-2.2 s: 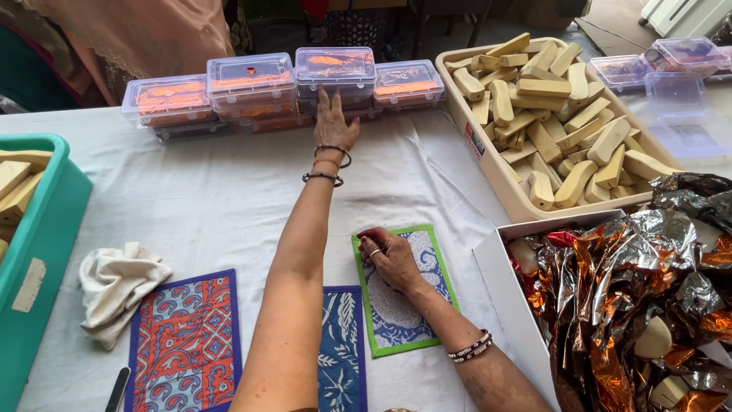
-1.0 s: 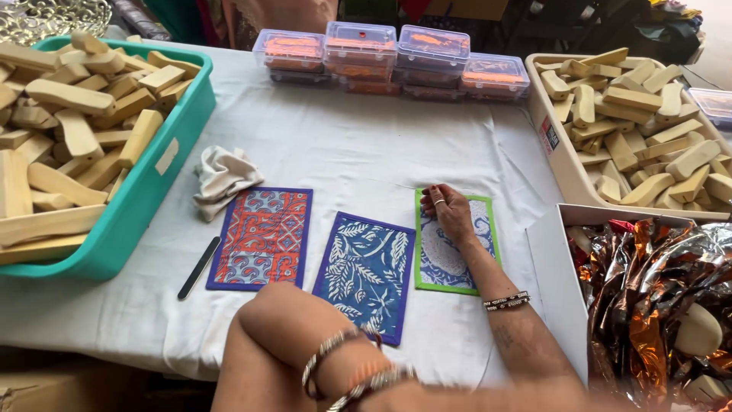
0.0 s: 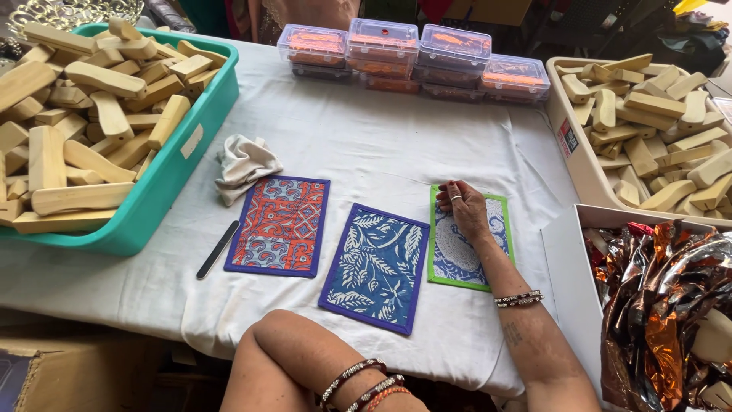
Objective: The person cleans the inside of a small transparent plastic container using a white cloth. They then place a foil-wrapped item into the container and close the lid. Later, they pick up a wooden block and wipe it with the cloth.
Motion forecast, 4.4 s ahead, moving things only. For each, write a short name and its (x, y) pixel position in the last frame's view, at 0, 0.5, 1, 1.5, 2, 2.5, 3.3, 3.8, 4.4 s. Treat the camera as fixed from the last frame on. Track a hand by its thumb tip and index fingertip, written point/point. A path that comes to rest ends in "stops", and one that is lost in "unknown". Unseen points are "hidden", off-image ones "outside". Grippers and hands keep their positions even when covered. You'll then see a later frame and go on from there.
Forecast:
white cloth: (245, 165) (245, 165) (237, 153) (386, 173) (428, 196) (433, 193) (447, 188) (449, 199) (462, 209)
left hand: outside (411, 208)/(409, 170) (261, 166)/(252, 155) (380, 170)/(381, 153) (417, 218)/(418, 194) (425, 234)/(420, 230) (448, 225)/(444, 183) (445, 216)/(449, 199) (452, 223)/(450, 200)
right hand: (451, 183)/(440, 189) (451, 183)/(442, 187) (448, 184)/(440, 188) (418, 213)/(440, 171) (436, 208)/(429, 183) (440, 207)/(434, 183) (452, 187)/(452, 174) (456, 176)/(459, 159) (606, 166)/(625, 164)

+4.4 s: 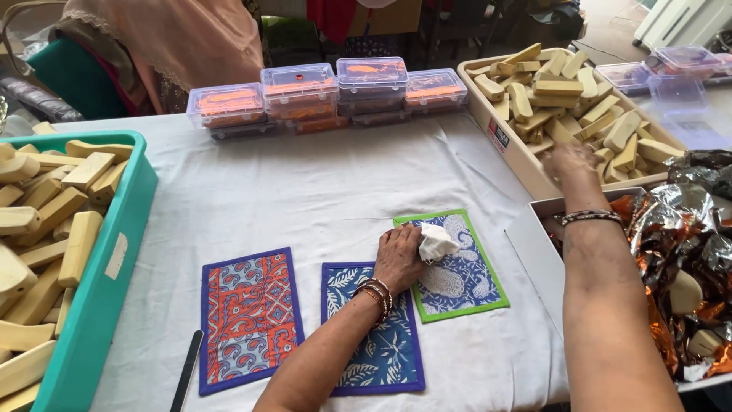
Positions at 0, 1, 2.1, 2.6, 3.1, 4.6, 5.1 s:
right hand: (543, 156)/(557, 150) (539, 160)/(563, 143) (545, 167)/(568, 147) (550, 165)/(563, 139) (544, 173)/(557, 147) (544, 160)/(554, 155) (534, 124)/(542, 128)

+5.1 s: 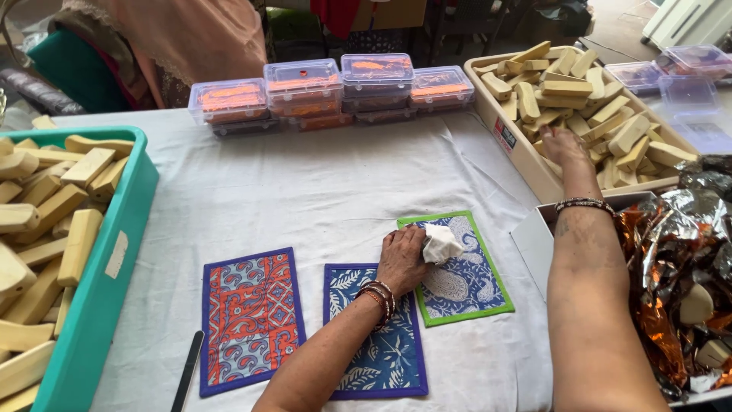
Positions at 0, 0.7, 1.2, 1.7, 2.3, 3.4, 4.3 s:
right hand: (540, 129)/(549, 132) (508, 134)/(520, 122) (510, 121)/(524, 128) (523, 111)/(532, 122) (529, 132)/(551, 129) (526, 144)/(536, 132) (530, 145)/(552, 144)

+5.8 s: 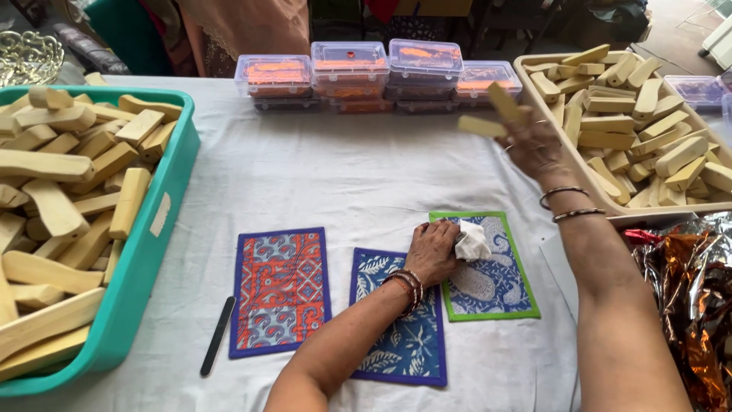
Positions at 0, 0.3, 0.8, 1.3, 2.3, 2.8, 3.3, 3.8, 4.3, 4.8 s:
white cloth: (471, 240) (477, 242) (462, 232) (493, 199) (481, 203) (448, 216) (462, 211) (432, 224) (422, 236) (456, 212)
grooved wooden block: (482, 127) (440, 182) (450, 204) (456, 205) (447, 215) (431, 234) (435, 233) (425, 238) (433, 236) (441, 233)
grooved wooden block: (506, 104) (458, 158) (468, 191) stops
left hand: (458, 250)/(457, 228) (453, 248)/(458, 229) (454, 238)/(453, 229) (449, 231)/(447, 212) (431, 219)/(428, 212) (428, 246)/(413, 204) (428, 247)/(416, 200) (421, 246)/(408, 197) (429, 237)/(420, 234) (435, 244)/(425, 227)
right hand: (498, 140)/(506, 117) (458, 189)/(466, 176) (458, 228)/(460, 202) (496, 199)/(499, 185) (482, 204)/(488, 191) (458, 216)/(464, 197) (460, 210)/(463, 205) (434, 227)/(435, 220) (431, 235)/(430, 219) (456, 213)/(459, 209)

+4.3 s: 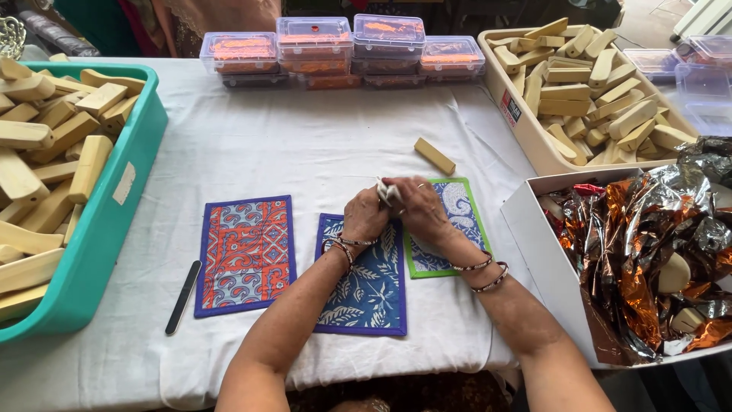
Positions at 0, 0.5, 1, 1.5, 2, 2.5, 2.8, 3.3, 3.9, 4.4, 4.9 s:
white cloth: (389, 195) (423, 174) (404, 183) (394, 191) (433, 169) (405, 180) (434, 158) (437, 164) (418, 179) (430, 178) (384, 196)
grooved wooden block: (400, 195) (407, 192) (400, 194) (404, 194) (408, 194) (397, 193) (393, 184) (348, 158) (350, 167) (351, 176) (351, 176)
grooved wooden block: (435, 156) (435, 156) (435, 156) (435, 156) (435, 156) (435, 156) (435, 156) (435, 156) (395, 168) (403, 192) (403, 191)
left hand: (397, 198)/(389, 196) (402, 204)/(393, 189) (398, 207)/(393, 192) (393, 199)/(389, 198) (403, 207)/(393, 199) (403, 203)/(392, 186) (386, 190)/(383, 181) (345, 170)/(336, 160) (383, 193)/(371, 160) (395, 204)/(395, 182) (393, 204)/(384, 190)
right hand: (397, 193)/(396, 179) (422, 174)/(426, 172) (407, 183)/(412, 175) (395, 195)/(396, 181) (431, 164)/(435, 165) (407, 183)/(407, 172) (434, 171)/(435, 149) (445, 180)/(443, 151) (422, 181)/(421, 165) (426, 181)/(419, 178) (396, 195)/(391, 175)

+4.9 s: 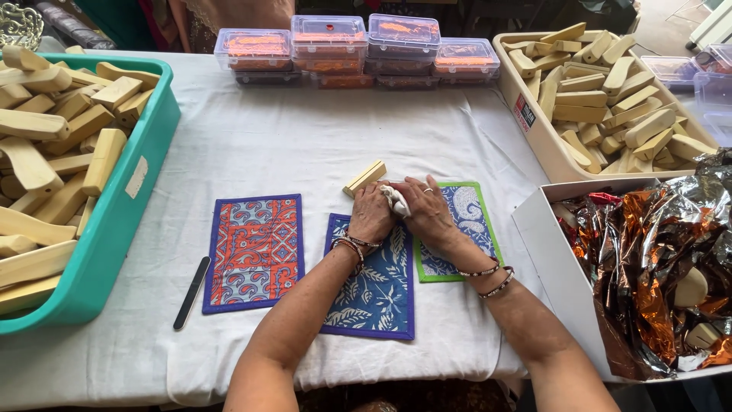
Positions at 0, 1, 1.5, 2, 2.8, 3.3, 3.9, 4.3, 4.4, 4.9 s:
white cloth: (395, 199) (441, 172) (429, 184) (390, 212) (413, 195) (435, 188) (395, 196) (447, 173) (448, 172) (440, 175)
grooved wooden block: (413, 194) (412, 193) (416, 196) (430, 186) (403, 165) (407, 184) (413, 189) stops
left hand: (403, 207)/(394, 192) (410, 203)/(395, 203) (409, 197)/(398, 214) (408, 206)/(398, 208) (409, 209)/(400, 175) (406, 198)/(389, 162) (397, 207)/(393, 199) stops
right hand: (406, 198)/(402, 178) (436, 181)/(440, 173) (422, 184)/(428, 174) (395, 209)/(397, 188) (406, 200)/(414, 162) (423, 186)/(419, 184) (398, 208)/(395, 184) (445, 175)/(452, 167) (442, 172)/(448, 162) (441, 180)/(442, 169)

